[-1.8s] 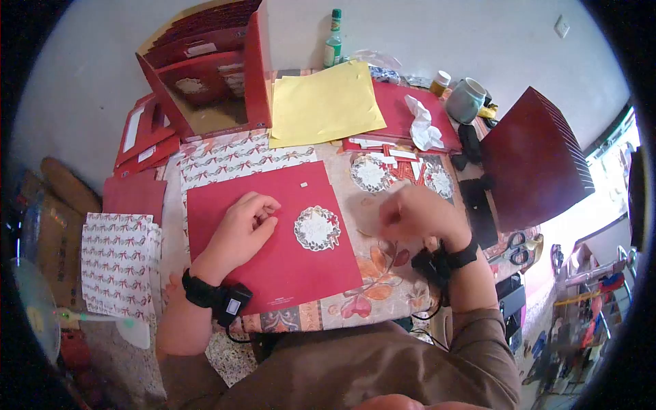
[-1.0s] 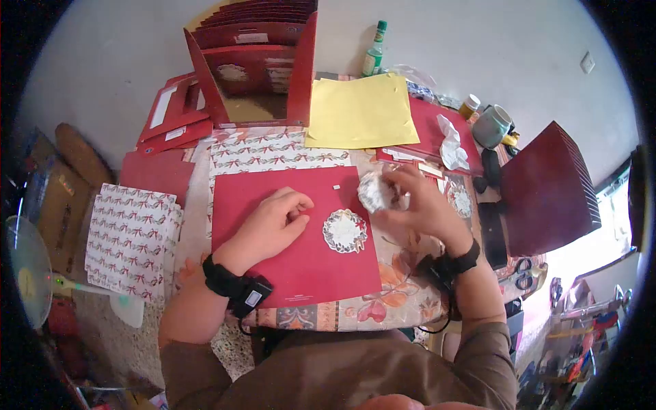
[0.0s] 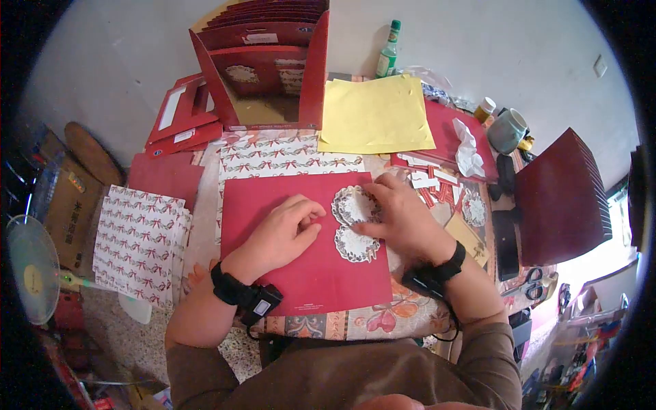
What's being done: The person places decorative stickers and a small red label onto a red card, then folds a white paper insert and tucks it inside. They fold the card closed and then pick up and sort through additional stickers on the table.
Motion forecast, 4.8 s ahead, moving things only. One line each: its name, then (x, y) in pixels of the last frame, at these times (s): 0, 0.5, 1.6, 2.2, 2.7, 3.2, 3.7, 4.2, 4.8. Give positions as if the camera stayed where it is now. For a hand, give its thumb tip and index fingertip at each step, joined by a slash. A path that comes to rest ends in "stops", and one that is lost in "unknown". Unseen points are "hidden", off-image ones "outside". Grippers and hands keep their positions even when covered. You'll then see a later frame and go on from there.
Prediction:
round white wreath sticker: (354, 206) (352, 207) (346, 214) (333, 220) (383, 176) (357, 206) (352, 205) stops
left hand: (317, 228)/(320, 216) (318, 229)/(321, 217) (326, 230)/(327, 224) (322, 218)/(317, 227) (312, 229)/(315, 202) stops
right hand: (360, 227)/(366, 189) (424, 209)/(433, 185) (347, 241)/(357, 193) (344, 248)/(349, 195) (389, 202)/(397, 162) (367, 229)/(366, 189) (361, 229)/(358, 187) stops

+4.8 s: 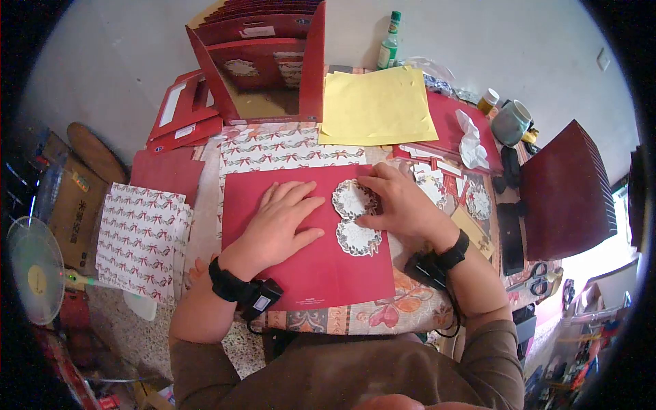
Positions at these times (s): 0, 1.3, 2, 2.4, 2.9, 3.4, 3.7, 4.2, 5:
round white wreath sticker: (353, 199) (353, 198) (353, 200) (361, 252) stops
large red card: (306, 239) (306, 239) (306, 239) (306, 239) (306, 239) (309, 237) (308, 254) (303, 266) (310, 277)
white sheet with ribbon and garland pattern: (289, 151) (289, 151) (289, 151) (289, 151) (289, 151) (289, 151) (289, 151) (292, 169) (297, 180)
right hand: (363, 224)/(360, 180) (360, 217)/(360, 181) (357, 217)/(355, 185) (370, 195)/(368, 168) (406, 175)/(396, 164) (383, 195)/(374, 183) (382, 206)/(375, 193) (382, 191)/(382, 181) (375, 202)/(371, 186)

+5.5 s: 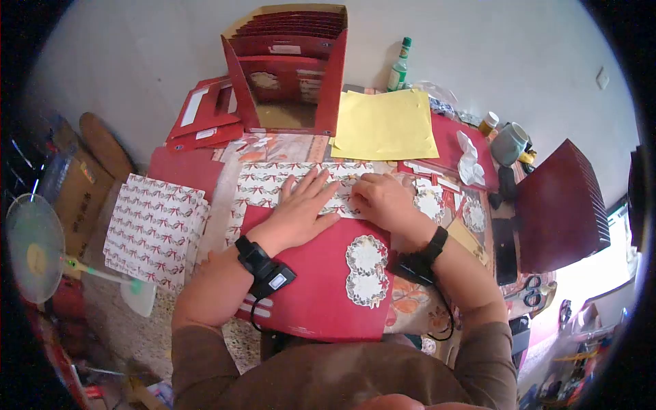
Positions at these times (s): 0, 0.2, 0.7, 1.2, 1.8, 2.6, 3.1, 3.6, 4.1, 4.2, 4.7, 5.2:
right hand: (359, 203)/(359, 195) (352, 200)/(356, 196) (351, 199)/(352, 192) (356, 198)/(358, 194) (368, 185)/(371, 182) (355, 180)/(356, 175) (355, 175)/(358, 169) (399, 214)/(399, 205) (379, 229)/(377, 205) (380, 228)/(378, 202) (376, 229)/(374, 201) (375, 232)/(374, 203)

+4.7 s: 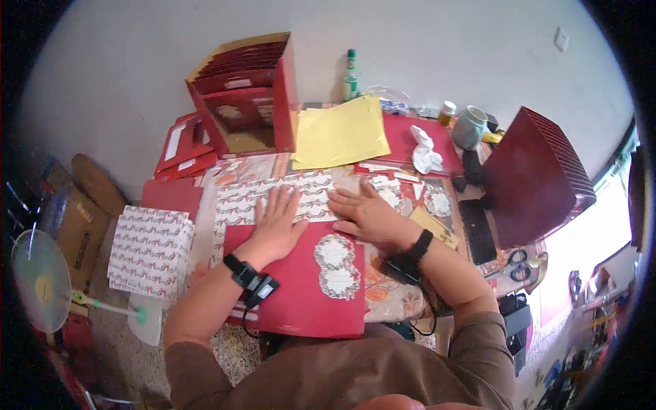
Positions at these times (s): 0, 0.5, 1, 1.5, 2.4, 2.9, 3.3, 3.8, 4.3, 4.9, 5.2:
right hand: (336, 227)/(332, 202) (334, 229)/(332, 204) (397, 185)/(393, 176) (411, 178)/(412, 175) (417, 180)/(415, 168) (419, 196)/(422, 186) (413, 186)/(419, 186) (410, 164)/(412, 164) (409, 166)/(412, 158) (410, 182)/(417, 180) (410, 184)/(417, 183)

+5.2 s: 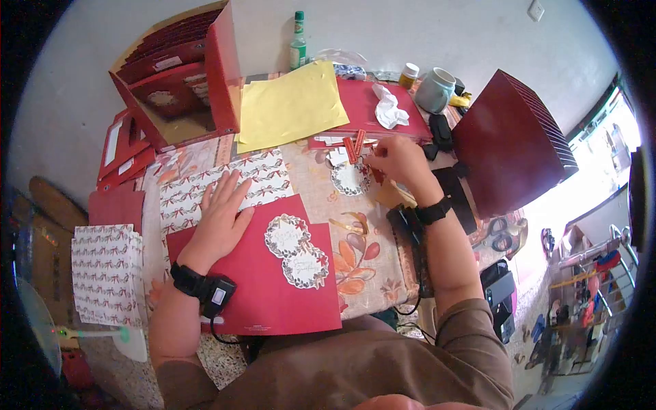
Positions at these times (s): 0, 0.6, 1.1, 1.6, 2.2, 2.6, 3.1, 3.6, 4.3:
small red label: hidden hidden hidden hidden (345, 150) (344, 151) (338, 154) (288, 188) (260, 196)
right hand: (375, 155)/(383, 154) (378, 144)/(377, 143) (354, 155)/(359, 152) (350, 154)/(358, 156) (347, 157)/(359, 153) (338, 158)/(355, 152) (341, 158)/(348, 158) (304, 192)/(305, 193) (272, 204)/(264, 185)

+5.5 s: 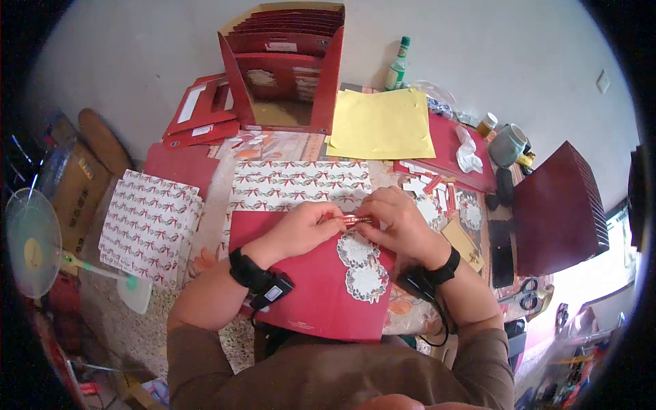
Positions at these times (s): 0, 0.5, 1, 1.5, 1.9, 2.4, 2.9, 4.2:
small red label: (352, 219) (363, 172) (348, 171) (340, 174) stops
left hand: (341, 223)/(340, 227) (349, 245)/(347, 235) stops
right hand: (362, 227)/(362, 216) (372, 178)/(373, 172) (358, 175)/(359, 172) (350, 179)/(353, 175) (350, 179)/(353, 174) (350, 180)/(351, 174) (356, 175)/(354, 171) (364, 183)/(352, 172)

